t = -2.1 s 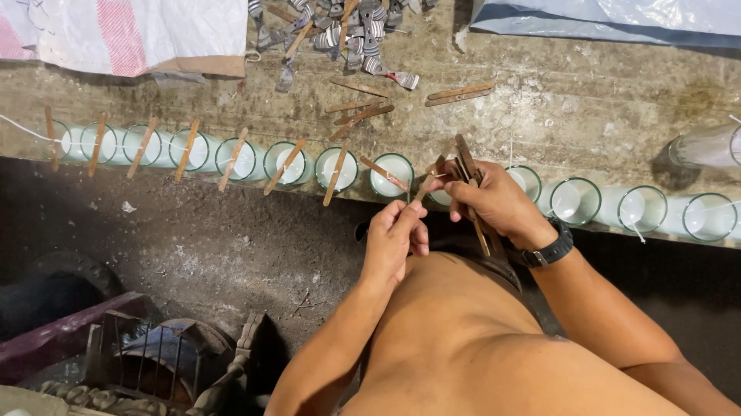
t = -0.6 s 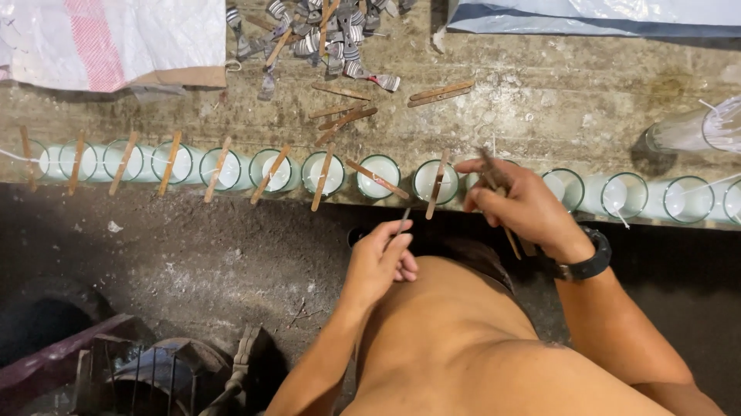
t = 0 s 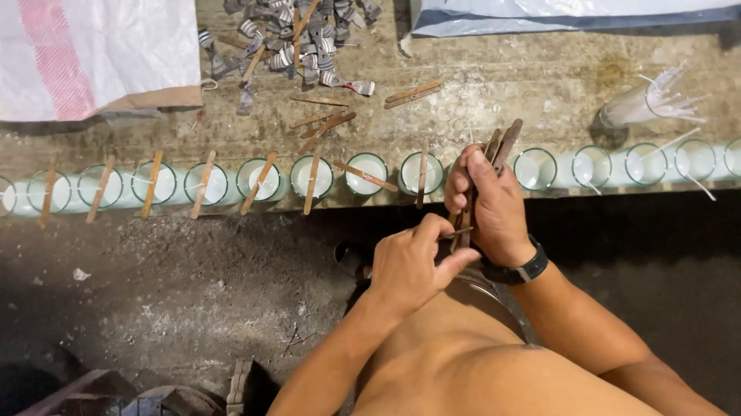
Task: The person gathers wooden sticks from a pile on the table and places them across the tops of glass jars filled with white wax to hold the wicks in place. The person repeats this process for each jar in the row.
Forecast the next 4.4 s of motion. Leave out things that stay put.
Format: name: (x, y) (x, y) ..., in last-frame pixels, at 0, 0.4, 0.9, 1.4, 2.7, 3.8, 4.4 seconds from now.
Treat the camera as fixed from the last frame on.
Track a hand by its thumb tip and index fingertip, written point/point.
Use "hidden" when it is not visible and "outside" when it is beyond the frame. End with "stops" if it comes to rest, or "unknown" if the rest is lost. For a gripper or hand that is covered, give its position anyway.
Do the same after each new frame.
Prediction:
bundle of wooden sticks: (489, 171) (532, 184) (526, 126) (518, 143) (527, 146) (541, 131) (541, 134)
pale wooden stick: hidden (468, 210) (460, 136) (451, 141) (465, 147) (483, 176) (489, 174)
thin metal pick: (457, 232) (430, 228) (465, 161) (457, 164) (494, 174) (527, 205) (534, 212)
left hand: (472, 255)/(445, 235) (437, 233)/(437, 238) (472, 161)/(464, 170) (464, 161)/(457, 173) (495, 165)/(480, 183) (522, 197)/(504, 204) (530, 196)/(518, 178)
right hand: (476, 150)/(465, 161) (506, 174)/(507, 175) (516, 144)/(499, 141) (513, 162)/(489, 157) (522, 165)/(501, 162) (541, 144)/(526, 146) (544, 150)/(521, 147)

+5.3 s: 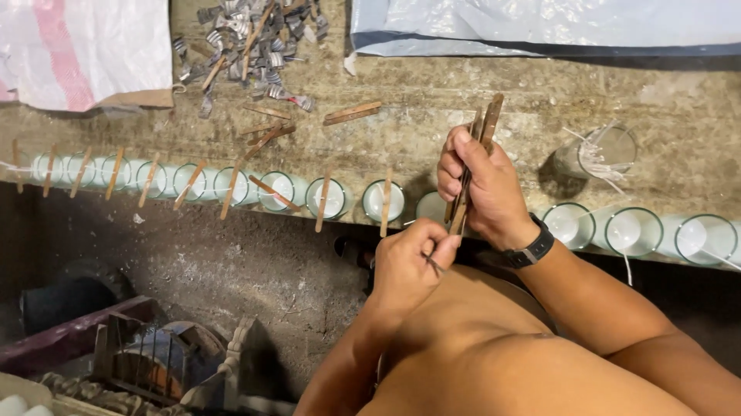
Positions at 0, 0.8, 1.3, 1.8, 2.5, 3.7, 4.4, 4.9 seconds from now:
bundle of wooden sticks: (475, 159) (433, 219) (415, 219) (417, 221) (420, 220) (533, 212) (586, 200) (607, 174)
flat wooden stick: (460, 211) (402, 228) (398, 230) (403, 222) (403, 214) (439, 215) (447, 214) (447, 214)
thin metal pick: (432, 263) (396, 265) (380, 266) (386, 262) (384, 257) (414, 251) hidden hidden
left hand: (457, 242)/(446, 249) (396, 257)/(403, 264) (394, 255)/(399, 262) (402, 251)/(406, 260) (399, 248)/(402, 255) (437, 244)/(439, 252) (460, 273)/(460, 281) (542, 273)/(540, 281)
right hand: (461, 130)/(453, 146) (424, 234)/(420, 234) (405, 240)/(401, 235) (404, 239)/(404, 238) (405, 238)/(402, 235) (507, 227)/(487, 199) (565, 163)/(545, 162) (602, 136)/(580, 148)

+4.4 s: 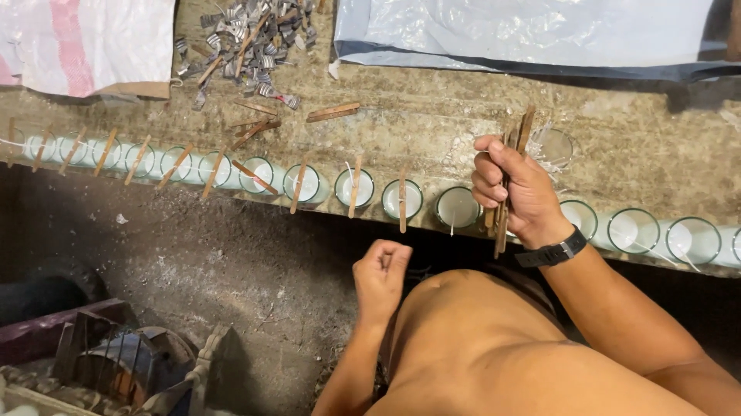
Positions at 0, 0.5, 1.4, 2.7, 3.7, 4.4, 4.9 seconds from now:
bundle of wooden sticks: (509, 176) (526, 154) (493, 192) (487, 200) (485, 219) (492, 218) (492, 216)
dark wooden stick: hidden (491, 205) (456, 227) (449, 221) (445, 212) (448, 204) (449, 200)
left hand: (407, 246)/(408, 254) (474, 241)/(472, 249) (441, 251)/(444, 256) (440, 244)/(442, 250) (438, 240)/(440, 249) (442, 234)/(443, 243) (445, 231)/(449, 240)
right hand: (492, 144)/(477, 143) (520, 120)/(504, 131) (479, 207)/(469, 201) (471, 215)/(467, 217) (458, 226)/(443, 213) (467, 220)/(451, 205) (463, 213)/(455, 202)

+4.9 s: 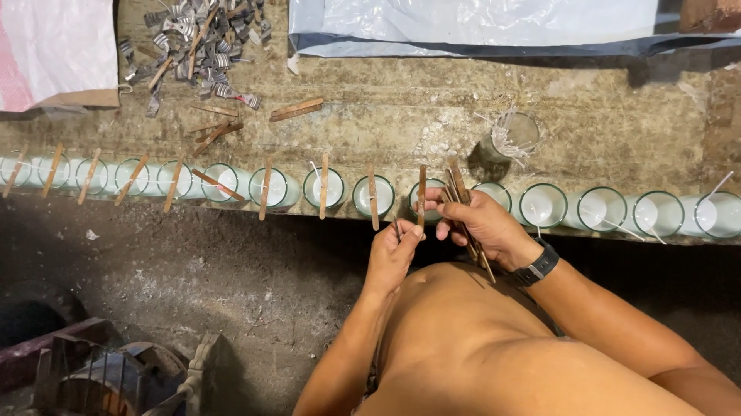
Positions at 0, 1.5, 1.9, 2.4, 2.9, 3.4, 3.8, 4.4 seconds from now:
bundle of wooden sticks: (464, 209) (433, 194) (428, 196) (430, 202) (430, 203) (460, 187) (494, 176) (489, 199)
dark wooden stick: (421, 195) (420, 197) (416, 196) (417, 196) (412, 202) (425, 202) (442, 203) (442, 189)
left hand: (420, 228)/(424, 236) (417, 227)/(424, 236) (417, 227)/(423, 237) (418, 228)/(423, 239) (417, 228)/(423, 238) (424, 235)/(426, 246) (432, 230)/(419, 230) (430, 204)/(426, 216)
right hand: (435, 209)/(426, 198) (431, 209)/(431, 189) (427, 210)/(431, 200) (424, 204)/(429, 205) (422, 204)/(424, 205) (435, 197)/(431, 192) (467, 178)/(475, 177) (457, 185)/(474, 198)

